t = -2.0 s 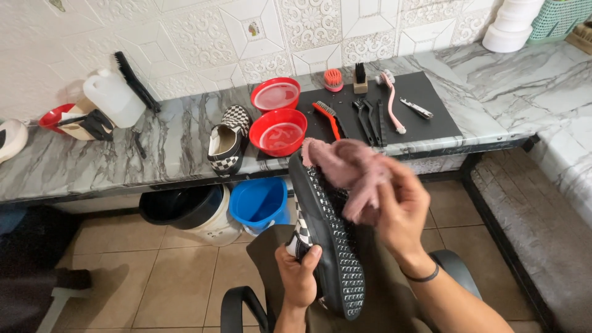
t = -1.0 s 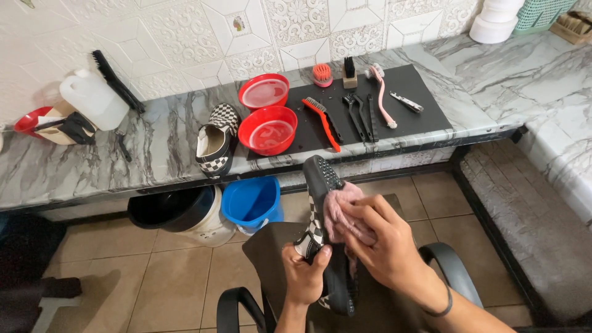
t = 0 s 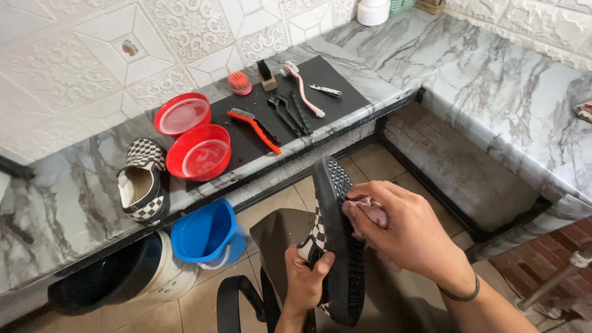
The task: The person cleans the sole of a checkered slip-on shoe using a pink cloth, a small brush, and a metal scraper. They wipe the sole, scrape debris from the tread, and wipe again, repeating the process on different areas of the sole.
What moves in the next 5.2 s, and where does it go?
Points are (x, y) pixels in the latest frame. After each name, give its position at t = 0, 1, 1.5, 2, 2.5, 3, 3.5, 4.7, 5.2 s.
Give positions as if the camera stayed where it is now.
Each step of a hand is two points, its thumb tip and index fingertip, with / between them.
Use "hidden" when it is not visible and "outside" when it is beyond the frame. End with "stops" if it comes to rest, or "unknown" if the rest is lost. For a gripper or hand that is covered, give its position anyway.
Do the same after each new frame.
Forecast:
checkered slip-on shoe: (337, 240) (357, 248) (358, 247) (355, 246) (350, 250) (353, 244) (317, 225) (343, 241) (343, 239)
pink cloth: (367, 216) (400, 228) (411, 246) (411, 248) (370, 239) (375, 199) (357, 230) (372, 184) (384, 181)
left hand: (336, 250)/(310, 270) (352, 260)/(341, 267) (363, 262)/(334, 278) (354, 257)/(327, 274) (343, 258)/(343, 265) (356, 259)/(343, 274) (315, 235)/(299, 259) (341, 257)/(322, 274) (342, 257)/(310, 264)
right hand: (353, 209)/(352, 198) (376, 221)/(377, 215) (383, 223)/(383, 220) (376, 239)/(394, 236) (366, 238)/(357, 203) (386, 212)/(366, 168) (370, 235)/(356, 220) (381, 190)/(355, 171) (393, 175)/(376, 156)

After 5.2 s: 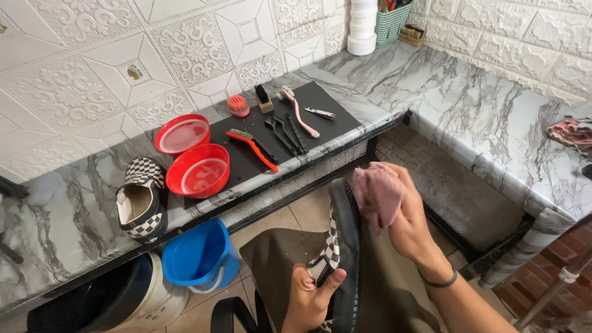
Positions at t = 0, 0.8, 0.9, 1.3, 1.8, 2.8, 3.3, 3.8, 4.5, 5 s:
checkered slip-on shoe: (340, 254) (332, 257) (329, 256) (294, 238) (249, 238) hidden hidden hidden (295, 261) (311, 259)
pink cloth: (377, 196) (342, 220) (346, 223) (351, 244) (300, 246) (333, 105) stops
small black brush: (288, 135) (288, 135) (288, 135) (288, 135) (288, 135) (293, 127) (210, 134) (214, 165) (340, 184) (344, 185)
left hand: (340, 272)/(308, 280) (342, 265)/(338, 279) (340, 263)/(336, 283) (300, 246)/(289, 276) (257, 251)/(252, 238) unknown
right hand: (386, 189)/(370, 172) (347, 221)/(338, 192) (354, 228)/(341, 207) (362, 239)/(349, 225) (308, 248)/(290, 236) (288, 131)/(299, 131) (219, 128)/(213, 121) (221, 148)/(217, 149) (331, 180)/(344, 175) (327, 167)/(356, 167)

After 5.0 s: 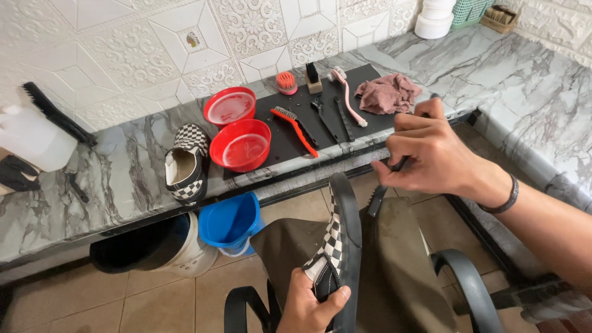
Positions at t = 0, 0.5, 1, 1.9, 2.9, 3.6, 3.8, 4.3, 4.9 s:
checkered slip-on shoe: (339, 252) (345, 254) (342, 256) (339, 257) (331, 253) (321, 227) (335, 216) (363, 217) (361, 211)
small black brush: (387, 183) (373, 161) (357, 220) (356, 222) (359, 193) (377, 194) (366, 210) (379, 207) (393, 202)
left hand: (344, 292)/(327, 273) (350, 300)/(328, 285) (345, 290)/(327, 271) (335, 273)/(329, 265) (321, 254)/(304, 280) (342, 256)/(343, 249) (369, 260)/(362, 228) (336, 243)/(322, 215) (330, 224)/(329, 213)
right hand: (373, 162)/(406, 167) (346, 174)/(375, 176) (334, 212)/(361, 211) (336, 218)/(363, 219) (334, 203)/(358, 205) (384, 190)/(369, 212) (371, 246)/(350, 227) (397, 230)/(372, 236) (386, 241)/(371, 221)

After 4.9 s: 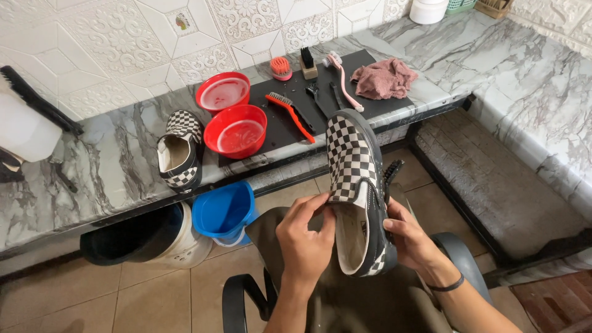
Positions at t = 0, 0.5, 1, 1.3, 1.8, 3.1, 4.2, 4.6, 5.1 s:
checkered slip-on shoe: (358, 192) (357, 191) (338, 191) (306, 206) (285, 211) (301, 194) (300, 196) (283, 199) (294, 214)
pink cloth: (384, 79) (384, 79) (384, 79) (384, 79) (384, 79) (363, 233) (357, 204) (364, 255) (445, 16)
small black brush: (388, 185) (392, 184) (378, 200) (358, 174) (309, 108) stops
left hand: (328, 206)/(327, 194) (330, 212)/(325, 196) (341, 222)/(346, 212) (309, 225)/(313, 210) (298, 230)/(289, 220) (325, 220)/(328, 228) (318, 219)/(320, 210) (295, 216)/(290, 198) (282, 235)/(284, 215)
right hand: (383, 222)/(367, 204) (383, 221)/(380, 208) (354, 234)/(354, 207) (367, 183)/(358, 192) (336, 79)/(348, 67) (361, 212)/(359, 203) (352, 195)/(357, 184) (353, 238)/(356, 228) (447, 43)/(466, 20)

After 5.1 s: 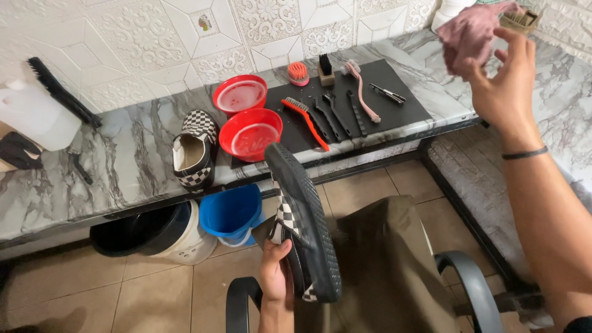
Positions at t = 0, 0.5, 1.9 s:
checkered slip-on shoe: (302, 222) (311, 242) (326, 223)
pink cloth: (470, 33) (444, 72) (444, 72)
left hand: (289, 242)/(292, 222) (281, 256)/(290, 243) (348, 251)/(333, 272)
right hand: (471, 61)/(493, 39) (418, 229)/(424, 225) (471, 214)/(472, 212)

